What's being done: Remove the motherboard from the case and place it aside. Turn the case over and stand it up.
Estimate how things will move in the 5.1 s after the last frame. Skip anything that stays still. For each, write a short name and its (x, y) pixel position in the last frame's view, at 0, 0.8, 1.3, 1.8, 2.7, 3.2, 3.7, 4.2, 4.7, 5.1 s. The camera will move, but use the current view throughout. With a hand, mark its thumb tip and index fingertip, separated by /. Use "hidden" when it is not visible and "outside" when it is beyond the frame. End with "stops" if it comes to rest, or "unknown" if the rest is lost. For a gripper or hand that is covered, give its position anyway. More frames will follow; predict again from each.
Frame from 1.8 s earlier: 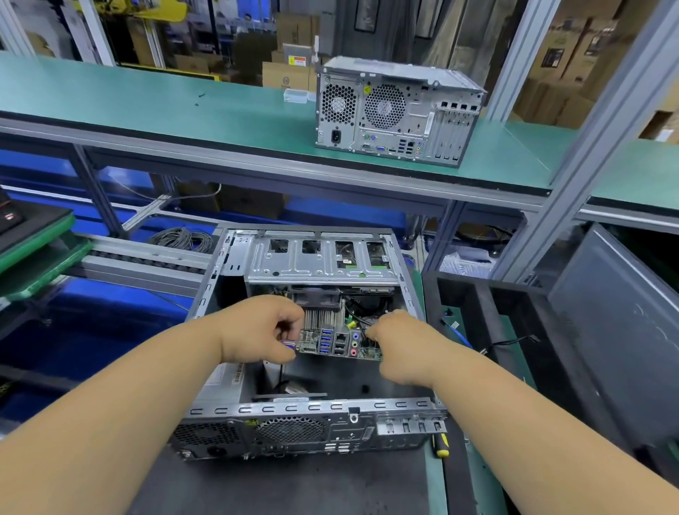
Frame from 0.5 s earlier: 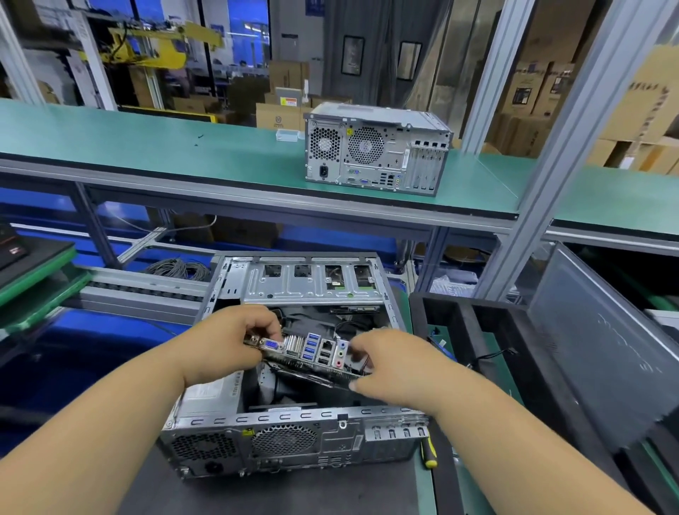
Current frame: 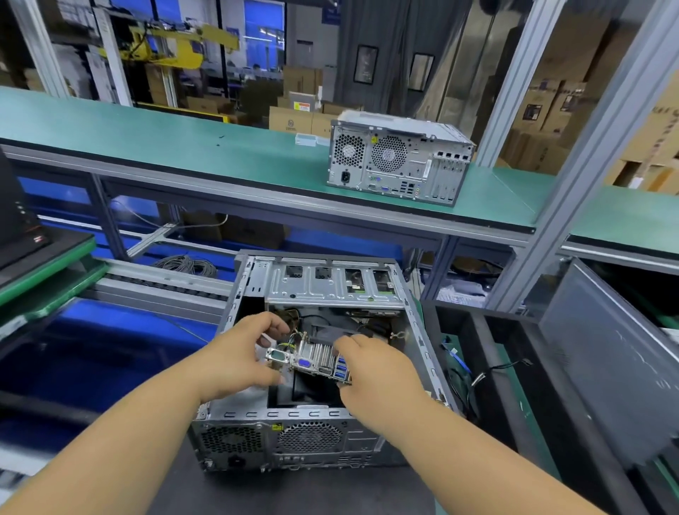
green motherboard with CPU fan: (313, 359) (346, 352) (348, 366) outside outside outside outside outside (591, 469) (591, 469)
yellow and black screwdriver: (449, 449) (449, 449) (449, 449) (449, 449) (449, 449) (449, 449) (449, 449) (449, 449) (449, 449) (447, 465)
green RAM stick: hidden hidden hidden hidden hidden (517, 419) (501, 422) (520, 431) (545, 442) (545, 442)
left hand: (280, 381)/(291, 339) (283, 334)/(300, 340) (264, 341)/(277, 344) (281, 430)/(276, 416) outside/(566, 496) outside/(523, 490) (507, 504)/(496, 485) (560, 489)/(541, 457) (424, 418)/(445, 411) (323, 367)/(342, 362)
right hand: (344, 377)/(335, 345) (365, 366)/(352, 330) (378, 398)/(361, 353) outside/(399, 476) outside outside outside outside (495, 449)/(491, 458) (447, 433)/(450, 426)

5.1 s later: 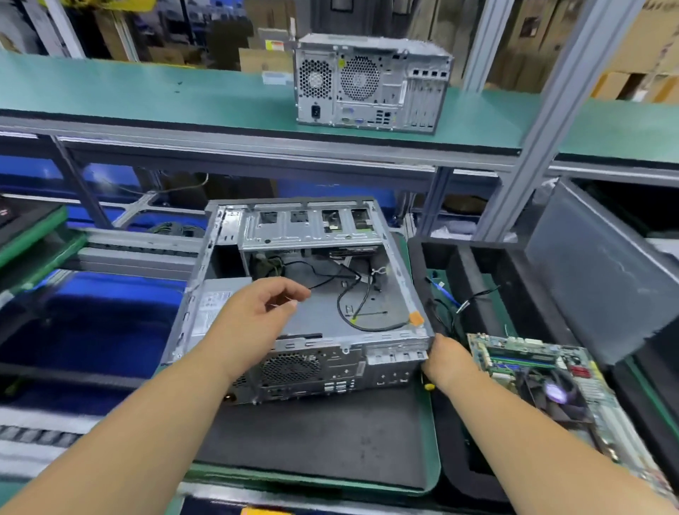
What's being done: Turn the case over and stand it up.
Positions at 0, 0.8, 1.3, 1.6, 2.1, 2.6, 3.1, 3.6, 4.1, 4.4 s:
open metal computer case: (300, 301) (300, 301) (312, 299) (312, 297) (291, 286) (289, 289) (293, 286) (286, 276) (270, 277) (284, 280)
yellow and black screwdriver: (429, 382) (423, 404) stops
left hand: (293, 301)/(310, 294) (300, 286)/(310, 270) (245, 323)/(175, 312) (248, 319)/(179, 300) (206, 279)/(173, 241) (243, 292)/(169, 281) (265, 333)/(218, 293) (194, 304)/(194, 253) (179, 268)/(161, 238) (218, 294)/(120, 280)
right hand: (429, 356)/(433, 349) (432, 348)/(431, 348) (377, 255)/(381, 215) (384, 262)/(380, 223) (365, 286)/(376, 249) (360, 248)/(377, 217) (374, 238)/(381, 212) (361, 263)/(395, 244) (337, 268)/(378, 254) (346, 243)/(348, 220)

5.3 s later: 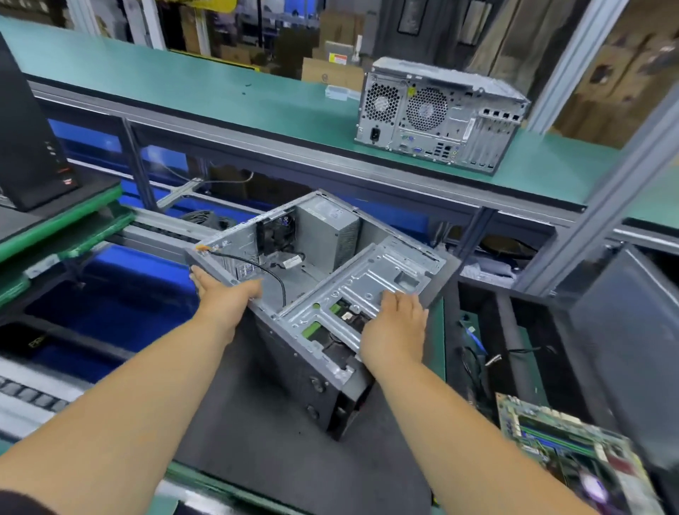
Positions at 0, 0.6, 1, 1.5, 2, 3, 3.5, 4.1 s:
open metal computer case: (324, 297) (329, 309) (331, 306) (328, 310) (344, 277) (364, 234) (357, 241) (352, 256)
left hand: (258, 287)/(193, 268) (264, 278)/(211, 270) (264, 279)/(234, 289) (246, 289)/(233, 288) (262, 226)/(262, 212) (266, 204)/(271, 156) (269, 227)/(259, 211) (257, 272)/(256, 262)
right hand: (380, 326)/(387, 289) (408, 277)/(424, 262) (399, 242)/(413, 244) (394, 248)/(393, 253) (435, 252)/(436, 252) (451, 249)/(452, 250) (448, 267)/(448, 268) (442, 310)/(439, 310)

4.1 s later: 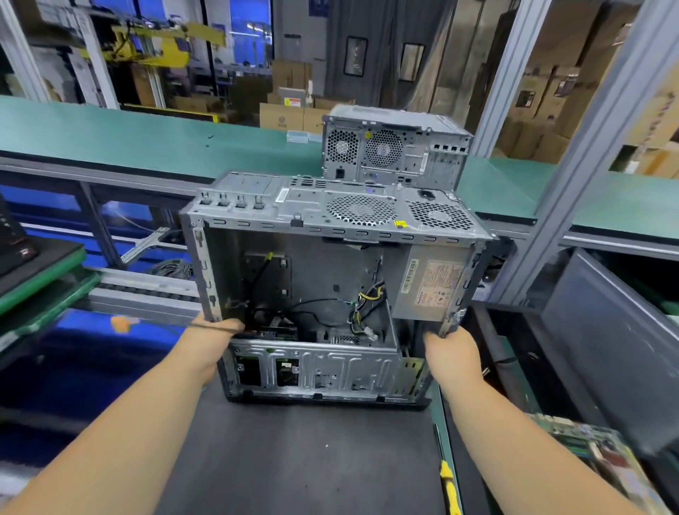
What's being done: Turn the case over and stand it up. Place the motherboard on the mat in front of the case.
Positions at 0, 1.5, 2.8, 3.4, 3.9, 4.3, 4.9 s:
green motherboard with CPU fan: (594, 467) (594, 467) (594, 467) outside outside outside (535, 478)
open metal computer case: (334, 292) (338, 259) (343, 249) stops
green RAM stick: hidden hidden hidden (558, 439) (558, 440) (561, 438) (493, 397)
left hand: (243, 323)/(240, 313) (270, 282)/(264, 302) (336, 373)/(337, 371) (540, 457)/(507, 443) (562, 463)/(524, 459) (561, 461)/(524, 458) (476, 415)/(465, 427)
right hand: (428, 335)/(425, 335) (395, 322)/(408, 332) (511, 409)/(503, 406) (638, 483)/(657, 488) (653, 499)/(652, 508) (642, 476)/(653, 491) (580, 432)/(597, 444)

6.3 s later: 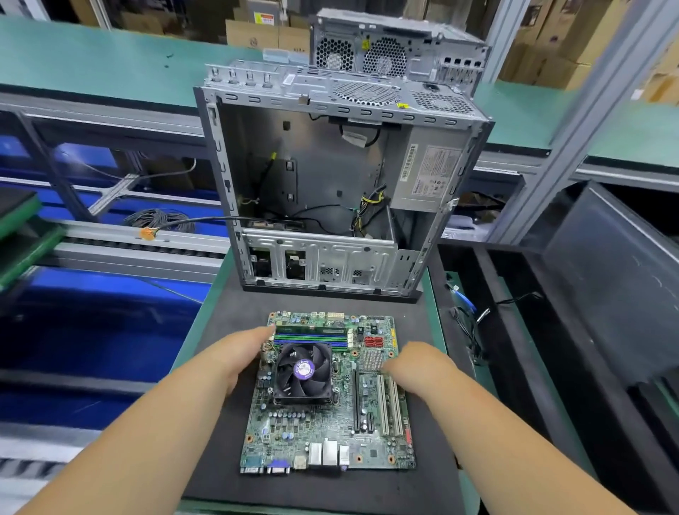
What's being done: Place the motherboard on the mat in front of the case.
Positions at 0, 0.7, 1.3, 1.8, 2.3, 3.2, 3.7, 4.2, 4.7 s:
green RAM stick: (311, 330) (312, 331) (312, 331) (312, 331) (312, 331) (321, 309) (453, 306) (432, 303) (432, 299)
left hand: (273, 320)/(261, 332) (275, 319)/(270, 330) (275, 322)/(269, 331) (272, 321)/(267, 331) (267, 321)/(256, 337) (261, 325)/(269, 330) (280, 301)/(280, 301) (270, 321)/(266, 318) (268, 330)/(268, 332)
right hand: (394, 362)/(401, 371) (356, 327)/(363, 348) (360, 332)/(360, 345) (358, 329)/(354, 335) (365, 332)/(360, 344) (345, 313)/(342, 314) (457, 322)/(457, 327) (444, 325)/(439, 320) (423, 311)/(415, 309)

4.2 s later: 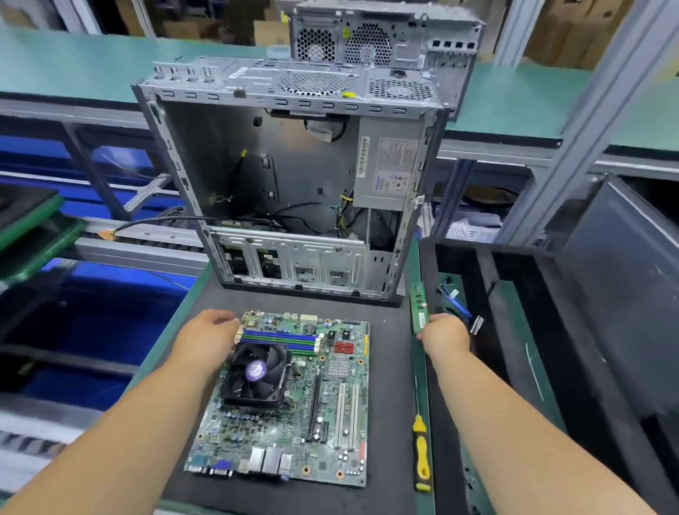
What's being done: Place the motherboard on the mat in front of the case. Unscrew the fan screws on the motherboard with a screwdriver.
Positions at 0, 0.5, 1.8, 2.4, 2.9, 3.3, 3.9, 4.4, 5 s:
yellow and black screwdriver: (421, 446) (421, 446) (421, 446) (425, 447) (400, 358) (355, 324) (307, 318) (304, 316) (286, 330)
left hand: (236, 320)/(234, 317) (236, 329)/(236, 330) (255, 324)/(260, 306) (289, 377)/(301, 353) (258, 390)/(273, 364) (298, 384)/(286, 332) (303, 405)/(286, 346) (291, 401)/(284, 349) (288, 397)/(290, 341)
right hand: (427, 333)/(424, 326) (399, 317)/(390, 314) (414, 387)/(428, 386) (423, 426)/(430, 423) (392, 354)/(407, 352) (349, 318)/(357, 321) (304, 315)/(309, 312) (300, 315)/(306, 312) (278, 307)/(288, 303)

